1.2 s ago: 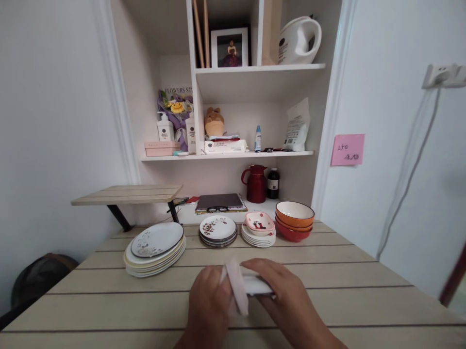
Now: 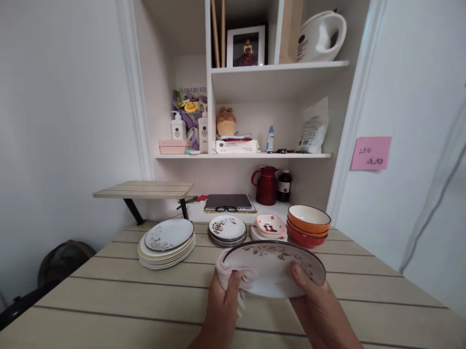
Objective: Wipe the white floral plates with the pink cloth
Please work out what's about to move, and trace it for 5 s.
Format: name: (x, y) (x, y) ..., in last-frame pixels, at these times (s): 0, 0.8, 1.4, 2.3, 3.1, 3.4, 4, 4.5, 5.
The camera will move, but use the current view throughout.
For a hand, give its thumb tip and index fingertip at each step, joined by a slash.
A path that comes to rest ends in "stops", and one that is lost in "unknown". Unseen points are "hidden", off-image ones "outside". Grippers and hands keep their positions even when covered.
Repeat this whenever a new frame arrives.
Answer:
white floral plate: (271, 269) (266, 284) (271, 275) (266, 292) (267, 285) (267, 284) (268, 272) (265, 277) (264, 285)
pink cloth: (231, 275) (244, 278) (224, 268) (246, 285) (233, 278) (227, 272) (226, 269) (244, 282) (246, 290)
left hand: (235, 266)/(235, 260) (233, 280)/(244, 277) (234, 267)/(232, 252) (240, 288)/(248, 278) (240, 290)/(240, 260) (236, 277)/(236, 257) (237, 268)/(237, 259) (242, 288)/(245, 267) (246, 288)/(251, 278)
right hand: (288, 262)/(277, 249) (284, 283)/(263, 271) (281, 275)/(272, 265) (280, 288)/(262, 278) (272, 290)/(262, 282) (275, 286)/(268, 277) (282, 266)/(275, 248) (277, 277)/(272, 253) (269, 289)/(262, 288)

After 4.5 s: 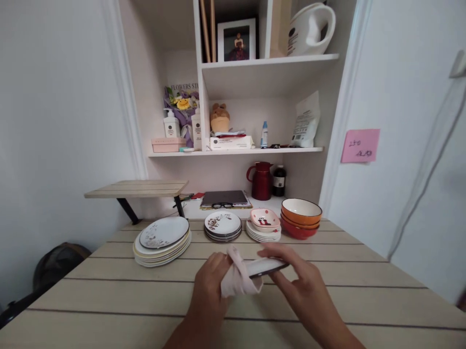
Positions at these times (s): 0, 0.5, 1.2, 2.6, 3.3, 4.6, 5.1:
white floral plate: (258, 269) (256, 277) (249, 285) (261, 263) (252, 274) (259, 288) (275, 286)
pink cloth: (237, 274) (238, 282) (229, 268) (237, 269) (223, 260) (239, 290) hidden
left hand: (236, 280)/(238, 260) (238, 280)/(243, 270) (233, 278)/(233, 255) (237, 299)/(228, 245) (232, 258)/(229, 251) (240, 293)/(251, 284) unknown
right hand: (269, 268)/(264, 246) (261, 280)/(254, 280) (259, 271)/(254, 263) (273, 249)/(267, 242) (267, 259)/(260, 253) (267, 276)/(253, 270) (274, 273)/(271, 275)

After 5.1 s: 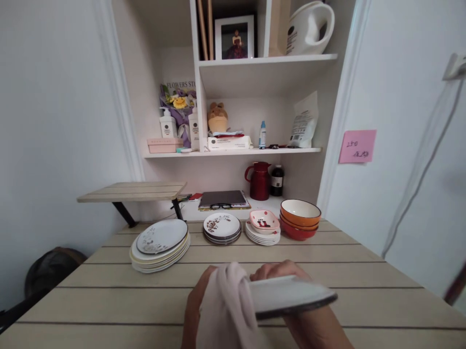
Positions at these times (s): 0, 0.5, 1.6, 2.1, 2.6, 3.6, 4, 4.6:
white floral plate: (277, 296) (254, 270) (253, 279) (253, 271) (248, 275) (252, 279) (251, 271) (265, 300)
pink cloth: hidden hidden (211, 292) (213, 294) (221, 289) (204, 291) (220, 299) (246, 314)
right hand: (276, 282)/(272, 284) (269, 268)/(266, 268) (265, 275)/(259, 268) (260, 271)/(254, 268) (268, 278)/(263, 247) (266, 280)/(268, 278) (262, 273)/(248, 261) (262, 297)/(250, 294)

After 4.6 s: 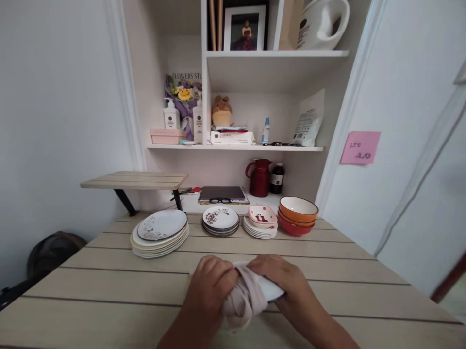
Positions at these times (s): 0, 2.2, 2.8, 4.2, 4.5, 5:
white floral plate: (261, 286) (257, 290) (269, 305) outside stops
pink cloth: (242, 297) (210, 324) hidden outside outside (188, 267)
left hand: (241, 293)/(243, 280) (224, 298)/(215, 290) unknown
right hand: (258, 283)/(247, 280) (261, 259)/(262, 247) (269, 270)/(274, 272) (200, 328)/(203, 282) (209, 313)/(210, 310) (239, 240)/(231, 241)

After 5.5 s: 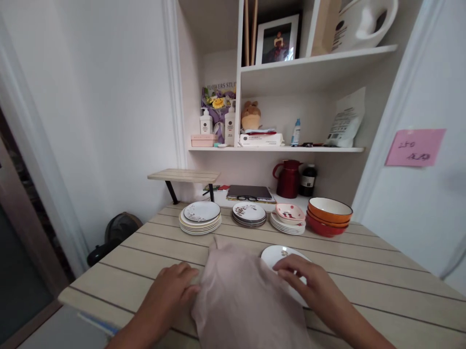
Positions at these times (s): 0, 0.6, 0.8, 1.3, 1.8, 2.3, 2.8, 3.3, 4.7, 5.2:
pink cloth: (244, 299) (237, 301) (224, 297) (209, 299) (191, 276) (225, 250) (225, 285) (211, 296) (235, 297) (238, 297)
left hand: (196, 289)/(202, 283) (199, 302)/(207, 298) (189, 269)/(191, 269) (183, 253)/(183, 257) (176, 235)/(179, 237) (179, 261)/(191, 265) (223, 335)/(228, 317) (173, 318)/(183, 298) (225, 321)/(242, 301) (222, 310)/(238, 297)
right hand: (280, 273)/(274, 278) (259, 275)/(257, 282) (258, 243)/(257, 249) (249, 268)/(245, 272) (213, 286)/(211, 269) (265, 248)/(258, 250) (243, 273)/(234, 280) (237, 270)/(226, 268) (248, 289)/(237, 269) (267, 262)/(260, 261)

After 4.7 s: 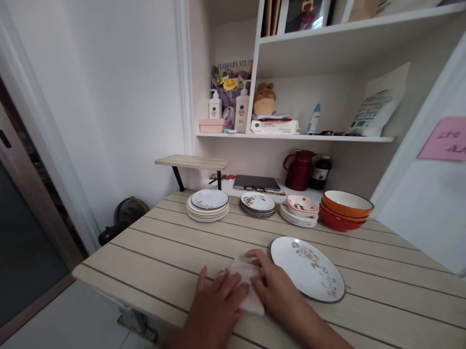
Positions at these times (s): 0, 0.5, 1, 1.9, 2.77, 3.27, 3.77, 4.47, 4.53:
white floral plate: (307, 268) (307, 268) (306, 269) (278, 249) (292, 231) (291, 236) (289, 236) (278, 227) (282, 228)
pink cloth: (244, 284) (247, 284) (291, 242) (269, 240) (278, 237) (271, 235) (253, 226) (247, 229) (253, 230)
left hand: (233, 306)/(251, 289) (231, 296)/(247, 284) (276, 250)/(288, 243) (259, 245)/(265, 239) (284, 259)/(300, 255) (275, 249)/(277, 250) (265, 232)/(248, 219) (263, 233)/(249, 222) (266, 234)/(253, 222)
right hand: (257, 277)/(246, 257) (279, 252)/(271, 251) (309, 258)/(316, 256) (281, 241)/(272, 238) (303, 226)/(288, 224) (301, 228)/(293, 225) (300, 227)/(293, 222) (284, 230)/(289, 219) (290, 229)/(293, 218)

